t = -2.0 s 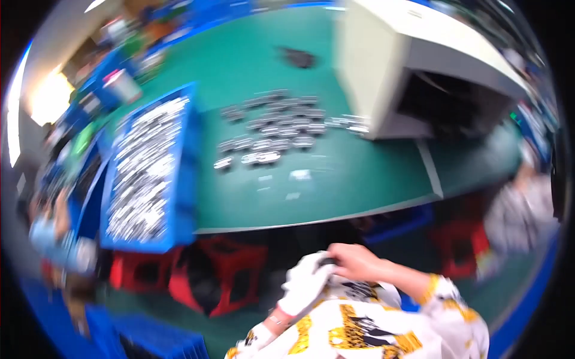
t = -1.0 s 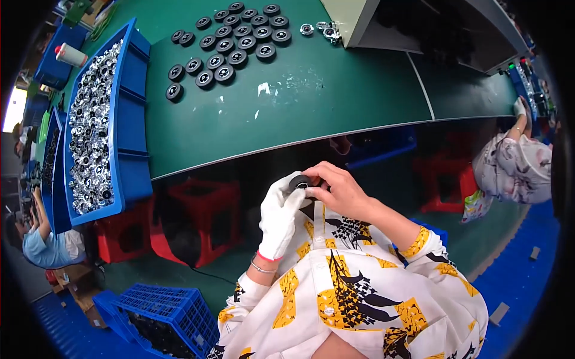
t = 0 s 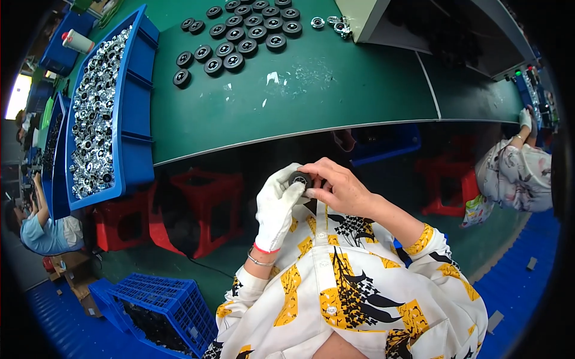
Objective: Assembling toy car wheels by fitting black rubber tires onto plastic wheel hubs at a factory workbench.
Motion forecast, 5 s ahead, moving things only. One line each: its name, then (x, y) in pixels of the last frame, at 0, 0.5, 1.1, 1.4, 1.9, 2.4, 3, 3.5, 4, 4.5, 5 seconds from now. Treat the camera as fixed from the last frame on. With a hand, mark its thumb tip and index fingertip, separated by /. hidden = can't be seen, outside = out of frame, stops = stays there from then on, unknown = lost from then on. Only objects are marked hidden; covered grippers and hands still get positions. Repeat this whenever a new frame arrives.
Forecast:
black toy wheel with chrome hub: (300, 180) (301, 184) (296, 186) (297, 183) (295, 184) (299, 192) (298, 187) (294, 184) (288, 187) (296, 188) (292, 184)
left hand: (299, 183)/(296, 167) (305, 192)/(298, 165) (303, 189)/(300, 171) (302, 187)/(295, 166) (304, 192)/(288, 164) (307, 196)/(299, 170) (294, 192)/(290, 171) (302, 193)/(289, 169) (293, 195)/(281, 167) (285, 189)/(287, 172) (283, 184)/(290, 168)
right hand: (311, 192)/(306, 171) (312, 196)/(305, 172) (306, 199)/(304, 177) (307, 196)/(305, 175) (311, 183)/(307, 178) (311, 204)/(301, 181) (306, 196)/(302, 178) (307, 185)/(302, 182) (308, 190)/(301, 175) (305, 203)/(298, 176) (303, 201)/(295, 172)

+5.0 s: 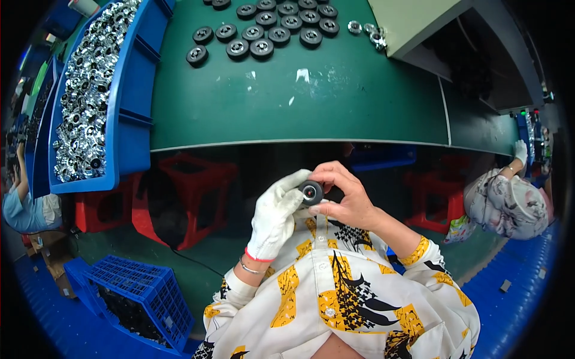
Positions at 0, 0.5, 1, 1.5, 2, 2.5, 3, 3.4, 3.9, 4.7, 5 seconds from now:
black toy wheel with chrome hub: (310, 192) (258, 88) (215, 76) stops
black rubber tire: hidden hidden hidden hidden (415, 42) (339, 162) (308, 191) (307, 189) (313, 190) (306, 172) (307, 177)
chrome wheel hub: hidden hidden hidden hidden hidden hidden hidden hidden hidden (322, 160) (314, 182)
left hand: (297, 189)/(302, 172) (280, 182)/(280, 163) (249, 185)/(243, 163) (98, 115)/(83, 94) (73, 114)/(58, 101) (320, 181)/(314, 154) (302, 195)/(302, 168) (304, 198)/(303, 165) (309, 200)/(309, 175) (297, 176)/(308, 162) (298, 182)/(308, 167)
right hand: (314, 208)/(312, 179) (260, 106)/(256, 73) (261, 102)/(260, 73) (413, 106)/(418, 98) (417, 49)/(418, 45) (355, 167)/(344, 164) (319, 203)/(317, 192) (320, 199)/(319, 188) (330, 179)/(330, 170) (332, 166)/(328, 150) (321, 187)/(321, 175)

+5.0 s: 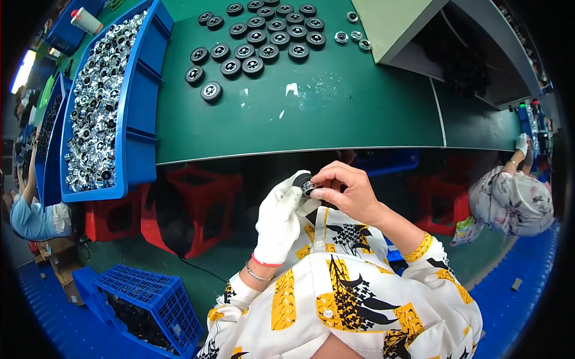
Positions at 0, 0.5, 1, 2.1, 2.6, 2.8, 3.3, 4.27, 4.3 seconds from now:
black rubber tire: (303, 183) (299, 191) (299, 195) (303, 187) (299, 188) (300, 185) (300, 188) (308, 191) (307, 191)
left hand: (294, 188)/(304, 174) (305, 198)/(301, 178) (304, 198)/(296, 178) (300, 191)/(305, 180) (300, 190)/(302, 177) (300, 188)/(301, 175) (302, 190)/(302, 177) (310, 193)/(308, 177) (309, 192)/(305, 175)
right hand: (316, 192)/(315, 180) (313, 202)/(311, 186) (313, 198)/(310, 188) (312, 199)/(302, 177) (314, 192)/(302, 174) (311, 194)/(299, 174) (307, 201)/(302, 178) (306, 203)/(310, 179) (306, 203)/(309, 179)

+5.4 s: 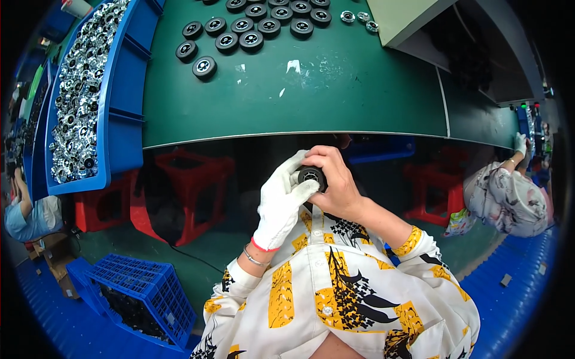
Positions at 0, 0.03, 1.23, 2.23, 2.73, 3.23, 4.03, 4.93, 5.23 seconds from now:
black rubber tire: (312, 179) (311, 180) (304, 174) (311, 174) (314, 174) (335, 151) (299, 55) (284, 47) (284, 47)
chrome wheel hub: (311, 179) (310, 180) (304, 174) (312, 175) (314, 174) (335, 151) (297, 50) (285, 47) (285, 47)
left hand: (314, 182)/(301, 152) (313, 182)/(301, 153) (310, 178)/(301, 153) (311, 180)/(300, 151) (304, 173)/(303, 153) (277, 168)/(288, 157) (251, 158)/(253, 143) (281, 151)/(286, 135) (283, 158)/(286, 141)
right hand: (305, 185)/(309, 161) (307, 187)/(306, 162) (311, 184)/(305, 157) (311, 185)/(318, 161) (313, 186)/(309, 163) (356, 143)/(324, 142) (295, 72)/(302, 54) (399, 19)/(400, 14) (397, 17)/(399, 14)

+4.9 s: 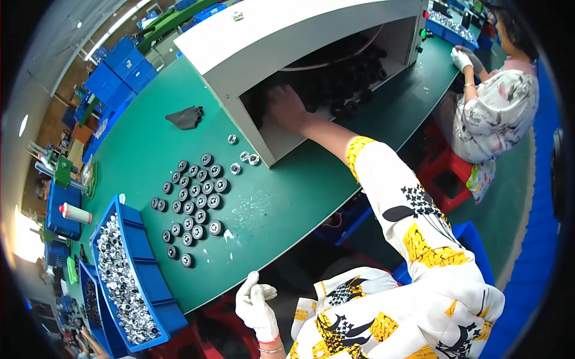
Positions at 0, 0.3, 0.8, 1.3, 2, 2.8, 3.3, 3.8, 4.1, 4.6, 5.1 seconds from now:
black rubber tire: hidden hidden (295, 204) (281, 286) (283, 291) (266, 283) (275, 280) (285, 287) (286, 289) (289, 291) (291, 289)
chrome wheel hub: (235, 169) (235, 169) (235, 169) (235, 169) (235, 169) (244, 179) (270, 288) (285, 291) hidden hidden hidden
left hand: (255, 287)/(254, 275) (259, 290)/(257, 278) (278, 288)/(279, 276) (268, 294)/(279, 275) (286, 298)/(280, 282) (263, 291)/(269, 279) (276, 289)/(276, 277) (288, 292)/(280, 278) (292, 291)/(280, 281) (291, 293)/(284, 283) (294, 290)/(289, 283)
right hand: (278, 114)/(276, 109) (274, 117)/(275, 110) (307, 196)/(297, 199) (293, 291)/(278, 280) (279, 282)/(282, 272) (246, 179)/(243, 170) (283, 289)/(274, 279) (298, 290)/(283, 282) (298, 288)/(285, 283) (300, 295)/(292, 286) (301, 289)/(293, 283)

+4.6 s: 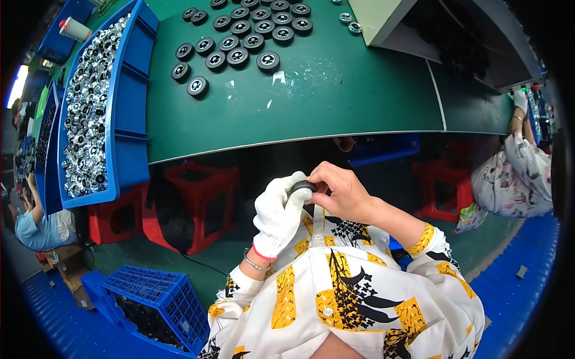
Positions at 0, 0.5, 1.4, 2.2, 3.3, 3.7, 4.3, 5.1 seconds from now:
black rubber tire: (302, 187) (301, 185) (304, 182) (305, 186) (309, 186) (309, 187) (310, 186) (314, 181)
right hand: (311, 198)/(312, 182) (312, 192)/(310, 179) (308, 193)/(305, 171) (310, 196)/(305, 174) (317, 194)/(309, 176) (313, 196)/(312, 172) (312, 194)/(312, 176) (310, 197)/(311, 170)

